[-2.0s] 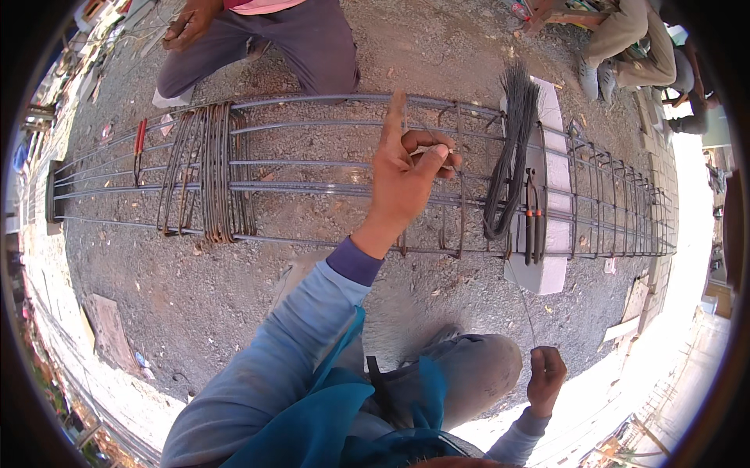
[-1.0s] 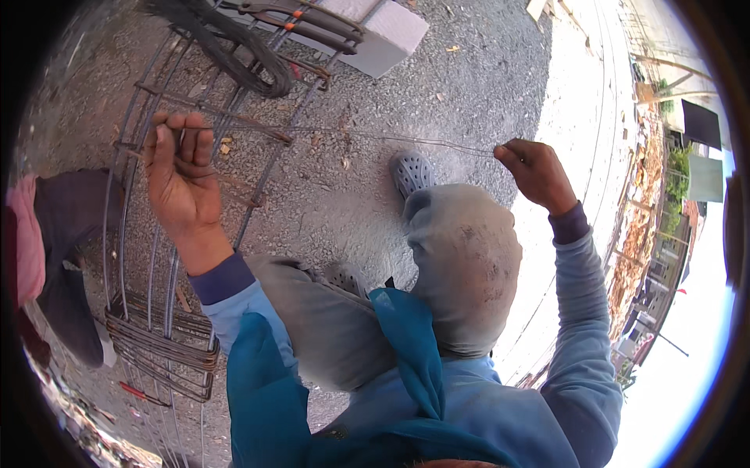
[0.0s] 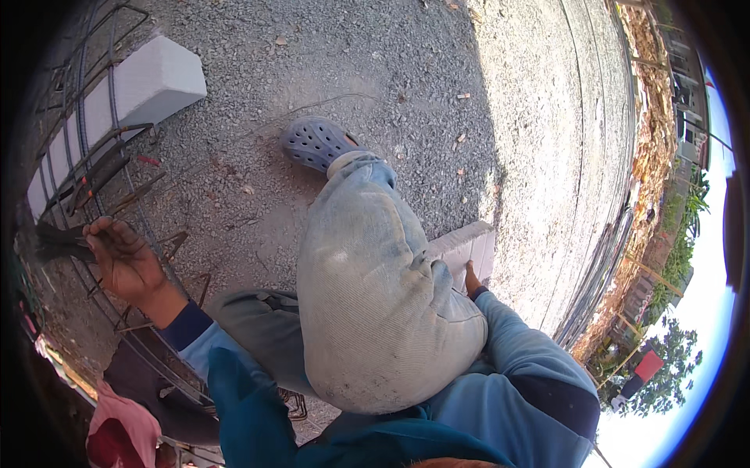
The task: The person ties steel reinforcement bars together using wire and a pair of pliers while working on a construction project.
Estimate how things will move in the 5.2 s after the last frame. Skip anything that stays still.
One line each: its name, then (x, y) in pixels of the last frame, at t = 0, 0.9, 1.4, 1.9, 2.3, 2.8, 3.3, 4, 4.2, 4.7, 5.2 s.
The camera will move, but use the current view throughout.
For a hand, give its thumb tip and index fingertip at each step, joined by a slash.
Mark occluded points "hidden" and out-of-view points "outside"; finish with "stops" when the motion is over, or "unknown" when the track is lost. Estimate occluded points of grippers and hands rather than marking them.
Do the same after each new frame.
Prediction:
thin strand of tie wire: (240, 138) (120, 267) (110, 305) (173, 359) (197, 408) (154, 372) (109, 350) (131, 310) (141, 297) (145, 303) (144, 311)
left hand: (90, 251)/(90, 232) (101, 275)/(97, 266) (116, 357)/(107, 341) (155, 406)/(139, 390) (190, 453)/(182, 447) (154, 418)/(148, 411) (107, 366)/(104, 362) (147, 319)/(148, 320) (153, 318)/(149, 318) (154, 311)/(143, 308) (152, 322)/(148, 325)
right hand: (468, 254)/(456, 266) (514, 49)/(518, 41) (123, 251)/(117, 234) (204, 315)/(208, 301) (180, 359)/(195, 347) (157, 334)/(160, 318) (106, 344)/(108, 336) (114, 295)/(117, 294) (126, 276)/(132, 275) (141, 290)/(146, 285) (139, 299)/(139, 290)

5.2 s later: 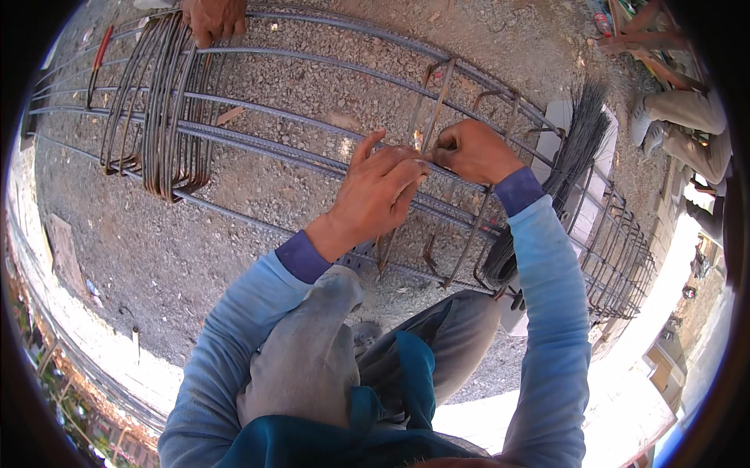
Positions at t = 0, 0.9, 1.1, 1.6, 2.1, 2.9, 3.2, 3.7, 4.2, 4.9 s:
thin strand of tie wire: (427, 158) (413, 155) (410, 155) (415, 157) (425, 151) (418, 155) (426, 155) (433, 155) (424, 178) (398, 441)
left hand: (416, 178)/(420, 172) (395, 162)/(417, 133) (392, 163)/(401, 141) (401, 172)/(394, 172) (423, 134)/(420, 133) (404, 179)/(417, 161) (419, 175)/(422, 157) (419, 162)/(419, 154) (420, 163)/(424, 154) (406, 399)/(419, 405)
right hand: (438, 158)/(439, 158) (417, 157)/(430, 161) (418, 156)/(432, 161) (419, 153)/(432, 159) (415, 164)/(434, 163) (431, 165)/(432, 161) (435, 151)/(439, 152) (446, 149)/(446, 157) (427, 190)/(421, 187) outside

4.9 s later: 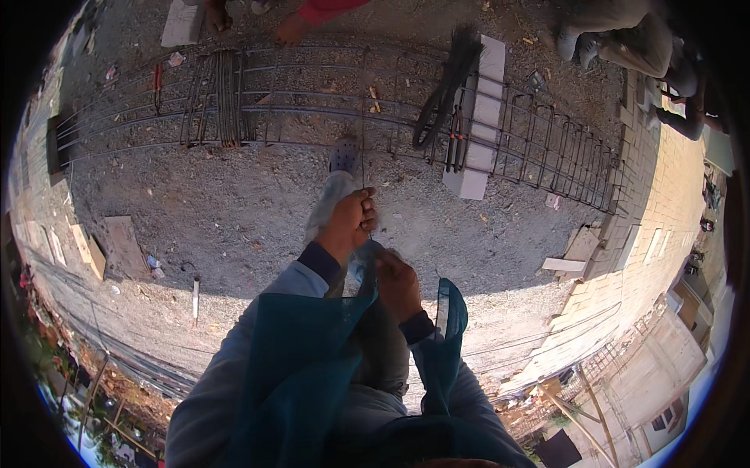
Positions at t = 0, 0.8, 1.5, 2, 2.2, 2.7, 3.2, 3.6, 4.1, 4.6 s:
thin strand of tie wire: (367, 216) (377, 251) (380, 228) (390, 237) (365, 245) (367, 216) (382, 238) (382, 249) (411, 231) (437, 232)
left hand: (366, 191)/(373, 193) (363, 242)/(370, 240) (379, 228)/(385, 232) (383, 232)/(384, 235) (367, 238)/(371, 242) (368, 218)/(375, 225) (364, 212)/(362, 219) (395, 209)/(389, 221) (386, 213)/(390, 219) (436, 192)/(432, 198)
right hand: (381, 261)/(381, 251) (413, 288)/(413, 288) (366, 311)/(368, 304) (396, 289)/(396, 292) (393, 268)/(390, 271) (346, 307)/(345, 299) (391, 277)/(391, 274) (377, 309)/(380, 307) (482, 228)/(470, 227) (425, 292)/(433, 290)

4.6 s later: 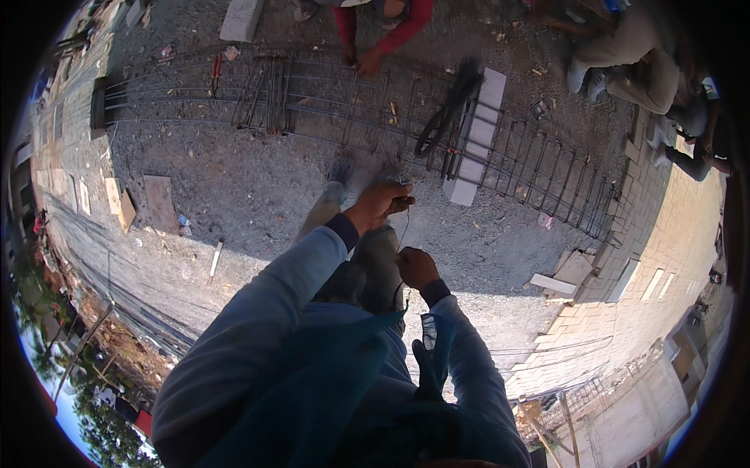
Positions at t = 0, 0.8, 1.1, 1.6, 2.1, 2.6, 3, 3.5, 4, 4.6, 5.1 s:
black-handled pliers with orange bands: (450, 152) (450, 152) (450, 152) (450, 152) (447, 146) (406, 121) (380, 105) (359, 113) (356, 110) (399, 115) (382, 118)
thin strand of tie wire: (408, 215) (401, 211) (407, 216) (386, 235) (381, 199) (387, 203) (390, 184) (387, 179) (392, 177) (409, 171) (410, 179)
left hand: (408, 186)/(407, 191) (408, 209)/(399, 215) (417, 213)/(406, 219) (382, 241)/(383, 241) (381, 239)/(381, 248) (381, 244)/(381, 255) (376, 236)/(380, 246) (373, 231)/(379, 241) (376, 228)/(383, 237) (388, 225)/(394, 234) (396, 232)/(400, 238)
right hand: (395, 258)/(403, 259) (391, 279)/(388, 274) (379, 279)/(380, 278) (413, 294)/(410, 288) (447, 174)/(461, 165) (428, 154)/(431, 147) (420, 120)/(416, 112) (392, 146)/(398, 147) (388, 142)/(395, 147) (430, 137)/(434, 131) (409, 153)/(417, 156)

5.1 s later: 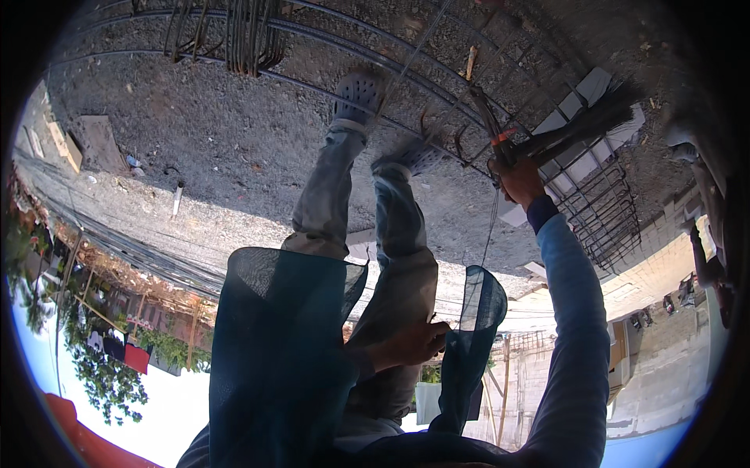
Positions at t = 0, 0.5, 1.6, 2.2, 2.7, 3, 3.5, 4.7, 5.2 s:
black-handled pliers with orange bands: (502, 137) (479, 136) (484, 146) (486, 141) (479, 127) (475, 160) (419, 190) (438, 134) (425, 147)
thin strand of tie wire: (489, 240) (488, 257) (475, 244) (464, 255) (456, 252) (452, 251) (372, 177) (404, 119) (432, 149)
left hand: (453, 353)/(448, 330) (440, 350)/(436, 322) (492, 147)/(476, 142) (499, 127)/(489, 132) (502, 128)/(487, 133) (474, 141)/(473, 157) (383, 173)/(381, 170) (383, 109)/(384, 75) (374, 111)/(380, 79)
right hand: (492, 164)/(500, 173) (472, 156)/(472, 169) (504, 193)/(498, 185) (477, 190)/(496, 165) (477, 167)/(481, 172) (454, 188)/(447, 194) (406, 202)/(411, 203) (415, 119)/(425, 120) (409, 153)/(413, 142)

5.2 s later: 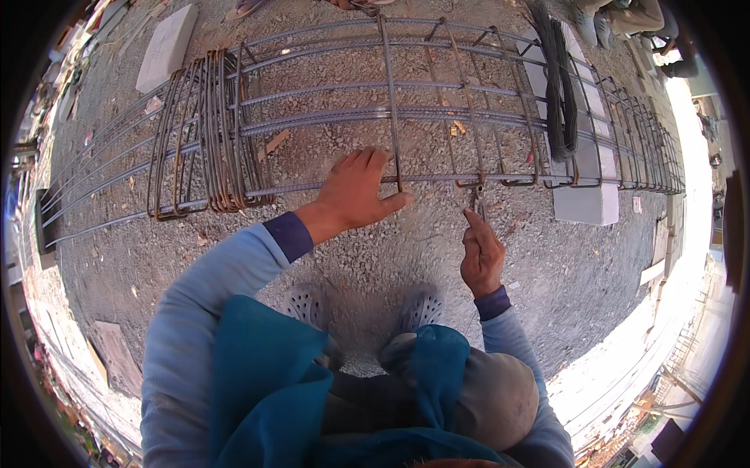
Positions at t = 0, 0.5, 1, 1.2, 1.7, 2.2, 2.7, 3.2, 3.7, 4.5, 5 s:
thin strand of tie wire: (490, 222) (566, 201) (408, 198) (409, 193) (397, 182) (401, 179) (406, 180) (408, 186) (400, 194) (416, 186) (419, 194)
left hand: (403, 196)/(385, 154) (412, 196)/(409, 206) (406, 215)/(401, 220) (402, 216)/(399, 217) (381, 181)/(384, 173) (397, 157)/(405, 148) (404, 160)/(401, 159) (421, 169)/(404, 141) (395, 214)/(394, 177) (414, 184)/(402, 175) (408, 213)/(408, 206)
right hand: (473, 229)/(468, 206) (423, 173)/(422, 168) (404, 185)/(416, 185) (402, 180)/(418, 183) (402, 185)/(413, 192) (399, 194)/(410, 190) (404, 196)/(410, 194) (407, 197)/(411, 196) (408, 197)/(417, 190) (416, 197)/(424, 182) (435, 183)/(432, 178)

